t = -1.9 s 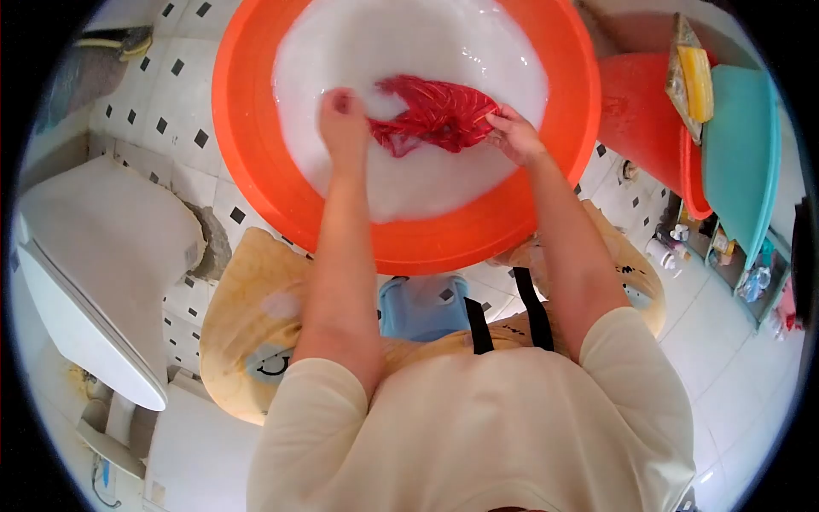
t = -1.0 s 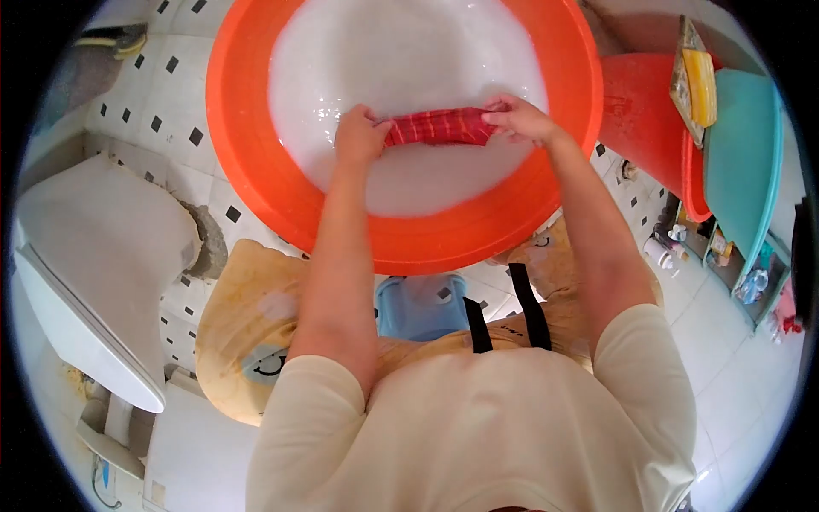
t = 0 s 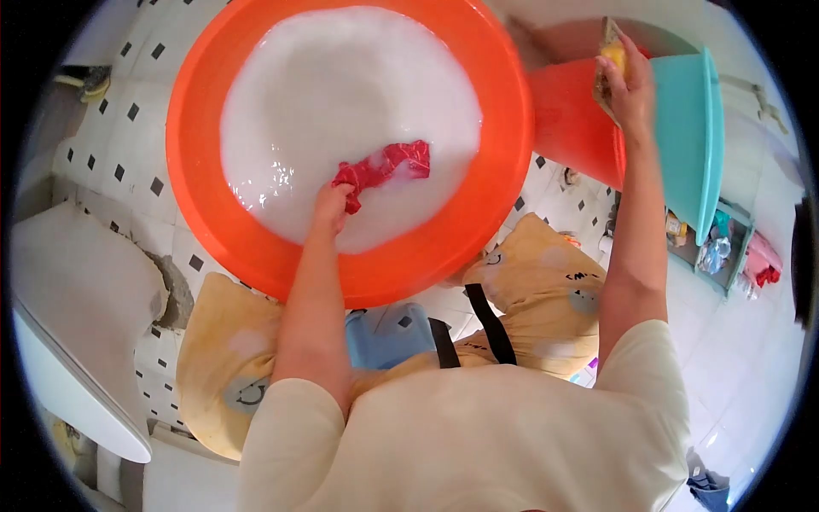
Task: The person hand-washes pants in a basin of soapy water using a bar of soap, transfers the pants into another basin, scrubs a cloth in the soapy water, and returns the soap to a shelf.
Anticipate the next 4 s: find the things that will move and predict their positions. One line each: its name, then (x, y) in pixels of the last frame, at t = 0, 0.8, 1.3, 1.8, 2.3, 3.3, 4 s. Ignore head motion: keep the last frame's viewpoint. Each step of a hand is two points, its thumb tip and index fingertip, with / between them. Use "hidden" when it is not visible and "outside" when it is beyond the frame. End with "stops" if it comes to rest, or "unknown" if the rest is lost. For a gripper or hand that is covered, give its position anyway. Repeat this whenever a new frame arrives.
red striped cloth: (380, 168) hidden hidden (340, 143) (354, 161) (324, 184) (363, 227)
yellow soap bar: (614, 58) (366, 142) (358, 156) (343, 171) (463, 137) (595, 193) (589, 316)
left hand: (351, 183)/(353, 178) (345, 149)/(366, 131) (339, 158)/(361, 140) (319, 161)/(343, 143) (324, 151)/(343, 141) (280, 161)/(305, 148) (341, 202)/(343, 202)
right hand: (601, 57)/(619, 35) (344, 165)/(350, 125) (346, 171)/(349, 132) (320, 199)/(320, 163) (427, 142)/(442, 128) (534, 175)/(524, 161) (581, 298)/(579, 292)

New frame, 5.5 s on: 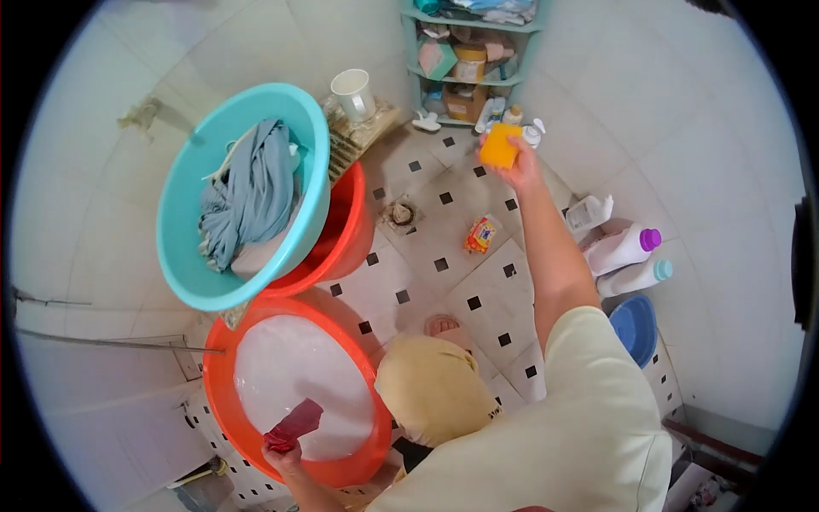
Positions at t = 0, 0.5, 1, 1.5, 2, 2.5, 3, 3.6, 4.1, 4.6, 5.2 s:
red striped cloth: (293, 425) (277, 413) (285, 402) (286, 412) (286, 413) (267, 471) (290, 489) (294, 460) stops
yellow soap bar: (500, 146) (498, 81) (500, 75) stops
left hand: (266, 438)/(268, 431) (247, 427)/(251, 418) (251, 415)/(255, 408) (255, 421)/(259, 414) (258, 424)/(263, 416) (245, 486)/(244, 471) (266, 470)/(274, 469) (279, 463)/(279, 458) (278, 463)/(276, 457) (269, 473)/(273, 469) (272, 463)/(276, 459)
right hand: (509, 138)/(496, 130) (503, 73)/(494, 75) (491, 86)/(494, 87) (493, 77)/(494, 81) (463, 190)/(462, 197) (290, 449)/(256, 447) (303, 511)/(291, 506) (272, 454)/(280, 449) (254, 446)/(269, 446) (254, 438)/(265, 441) (266, 458)/(276, 457)

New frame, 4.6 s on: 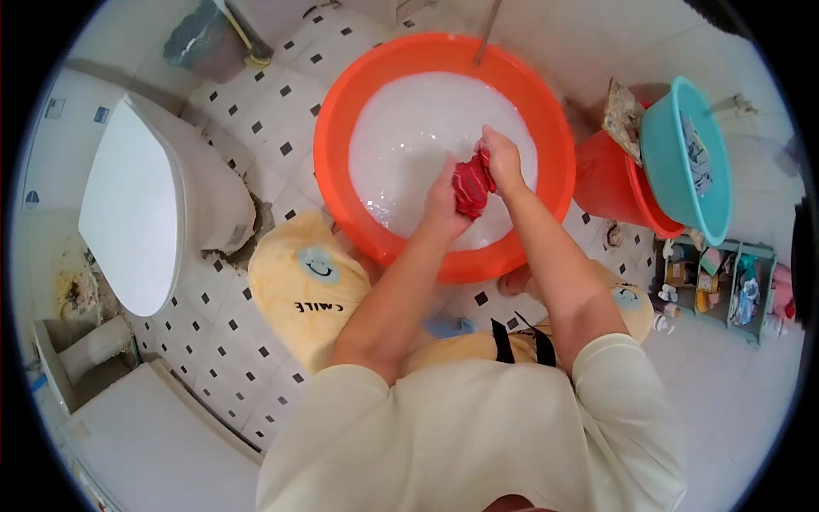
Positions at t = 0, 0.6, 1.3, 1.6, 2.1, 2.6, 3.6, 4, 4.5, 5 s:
red striped cloth: (472, 186) (467, 188) (468, 163) (451, 167) (435, 168) (472, 162) (461, 169) (426, 190) (456, 163) (430, 187)
left hand: (450, 157)/(469, 167) (445, 155)/(460, 163) (405, 182)/(388, 189) (421, 179)/(412, 192) (435, 172)/(438, 167) (423, 183)/(424, 196) (431, 176)/(428, 191) (425, 170)/(432, 176) (427, 171)/(420, 171) (429, 164)/(438, 170)
right hand: (486, 132)/(478, 145) (469, 151)/(467, 163) (525, 168)/(529, 164) (462, 182)/(468, 172) (432, 163)/(436, 162) (486, 166)/(496, 158) (489, 161)/(500, 156) (424, 205)/(430, 205) (475, 151)/(479, 149) (429, 194)/(436, 191)

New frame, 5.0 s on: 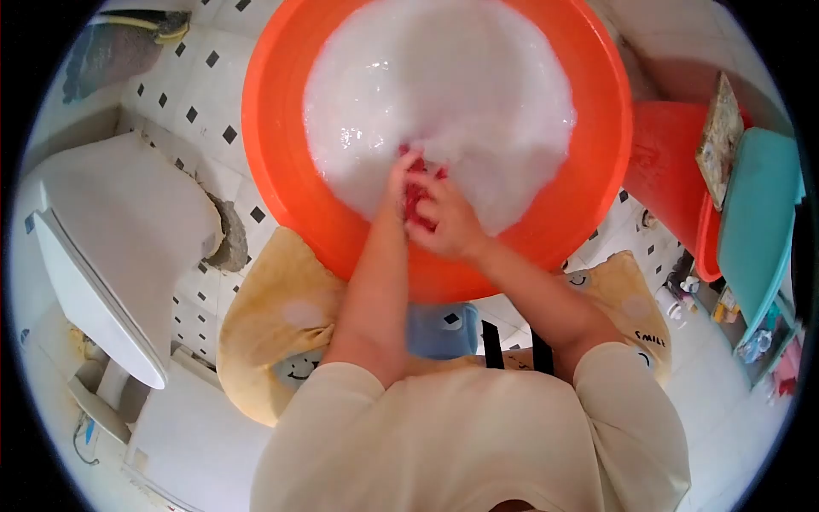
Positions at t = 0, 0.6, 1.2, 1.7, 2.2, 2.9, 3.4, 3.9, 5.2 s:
red striped cloth: (417, 195) (474, 132) (418, 192) (473, 129) (461, 133) (525, 220) (580, 331) (582, 262) (481, 172)
left hand: (416, 147)/(432, 152) (409, 163)/(412, 148) (423, 154)/(434, 160) (410, 158)/(398, 152) (428, 176)/(438, 180) (500, 181)/(524, 183) (612, 381)/(612, 296) (603, 304)/(592, 288) (509, 223)/(508, 204)
right hand: (413, 222)/(424, 214) (528, 146)/(526, 128) (404, 239)/(409, 228) (540, 115)/(549, 86) (486, 129)/(486, 118) (550, 236)/(556, 200) (597, 336)/(554, 210) (559, 256)/(527, 225) (492, 192)/(480, 184)

